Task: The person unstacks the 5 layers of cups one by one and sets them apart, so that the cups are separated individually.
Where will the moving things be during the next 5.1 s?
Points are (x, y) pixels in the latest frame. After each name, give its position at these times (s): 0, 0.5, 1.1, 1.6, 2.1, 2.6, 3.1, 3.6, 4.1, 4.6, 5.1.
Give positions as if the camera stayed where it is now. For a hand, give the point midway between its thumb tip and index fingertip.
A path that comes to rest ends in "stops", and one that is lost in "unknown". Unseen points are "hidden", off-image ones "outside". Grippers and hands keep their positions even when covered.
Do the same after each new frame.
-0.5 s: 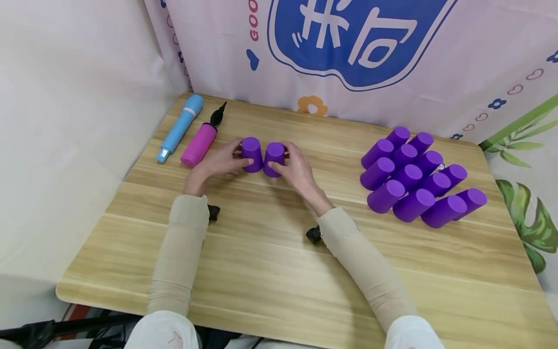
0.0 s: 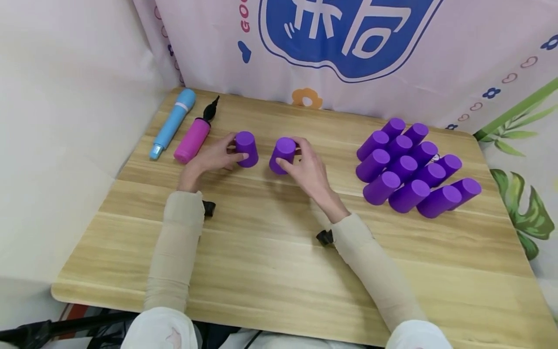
purple plastic cup: (282, 156) (333, 174) (414, 213) (427, 218) stops
purple plastic cup: (247, 149) (247, 149) (247, 149) (247, 149) (247, 149) (247, 149) (247, 150) (273, 160) (339, 195) (378, 213) (387, 216)
left hand: (238, 146) (238, 145) (239, 146) (239, 146) (239, 146) (239, 146) (240, 146) (267, 156) (334, 192) (372, 210) (379, 216)
right hand: (276, 150) (329, 168) (412, 207) (426, 211) stops

